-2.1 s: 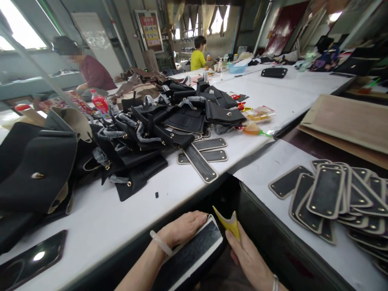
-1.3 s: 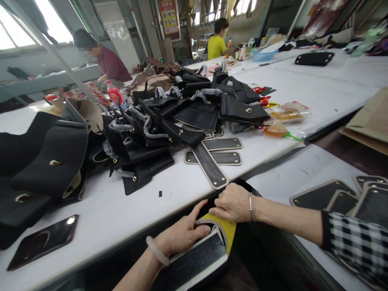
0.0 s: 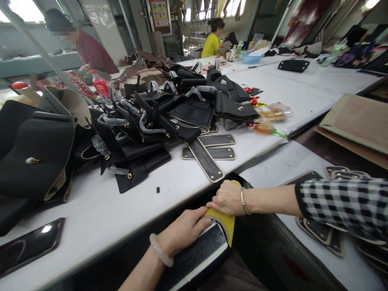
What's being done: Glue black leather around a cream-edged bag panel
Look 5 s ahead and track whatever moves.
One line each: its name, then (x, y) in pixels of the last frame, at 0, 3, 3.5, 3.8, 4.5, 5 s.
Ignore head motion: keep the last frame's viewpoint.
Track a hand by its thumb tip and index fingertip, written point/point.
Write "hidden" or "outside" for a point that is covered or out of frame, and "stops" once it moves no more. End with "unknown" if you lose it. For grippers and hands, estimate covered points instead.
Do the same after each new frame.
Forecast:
black handbag with cream-edged base: (197, 257) (156, 286) (179, 277) (174, 279) (171, 269) (161, 272)
yellow scraper with curved notch: (226, 217) hidden hidden hidden (135, 258) (128, 266)
left hand: (212, 219)/(215, 223) outside/(136, 268) outside/(136, 268) outside/(135, 274) outside/(98, 290) outside/(114, 275)

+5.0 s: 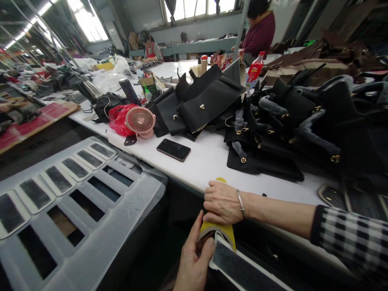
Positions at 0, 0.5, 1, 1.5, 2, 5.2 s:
black handbag with cream-edged base: (247, 271) (248, 272) (249, 274) (265, 288) outside outside
yellow scraper with curved notch: (221, 225) (223, 229) (230, 234) (234, 250) (258, 252) (214, 288)
left hand: (210, 237)/(201, 213) (213, 239)/(211, 218) (214, 243)/(217, 222) (213, 233)/(222, 227) (218, 236)/(227, 231) unknown
right hand: (202, 220)/(213, 211) (203, 222)/(214, 213) (208, 225)/(220, 219) (218, 231)/(229, 235) (239, 226)/(249, 246) (213, 274)/(185, 275)

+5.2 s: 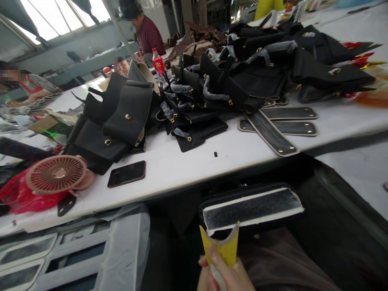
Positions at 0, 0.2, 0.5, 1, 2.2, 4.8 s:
yellow scraper with curved notch: (221, 252) (221, 252) (225, 250) (226, 243) hidden (248, 132)
right hand: (212, 244)/(200, 269) (212, 243)/(200, 270) (213, 243)/(208, 278) (214, 240)/(207, 273) unknown

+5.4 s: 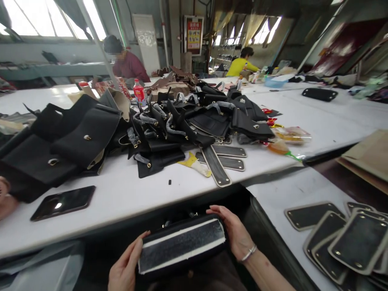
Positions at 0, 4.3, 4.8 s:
black handbag with cream-edged base: (182, 245) (185, 225) (186, 224)
left hand: (141, 240)/(147, 235) (139, 251)/(134, 270) (140, 247)/(132, 271)
right hand: (221, 207)/(212, 208) (219, 224)/(224, 234) unknown

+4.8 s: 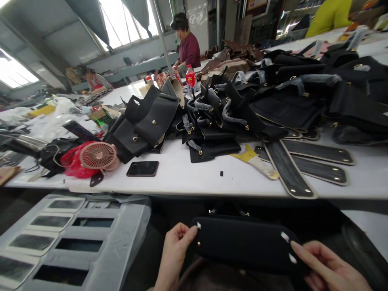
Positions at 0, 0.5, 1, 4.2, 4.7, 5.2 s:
black handbag with cream-edged base: (241, 223) (242, 223) (236, 222) (232, 221) (243, 223) (239, 225)
black leather base panel with metal studs: (244, 244) (244, 243) (238, 241) (235, 241) (244, 244) (242, 243)

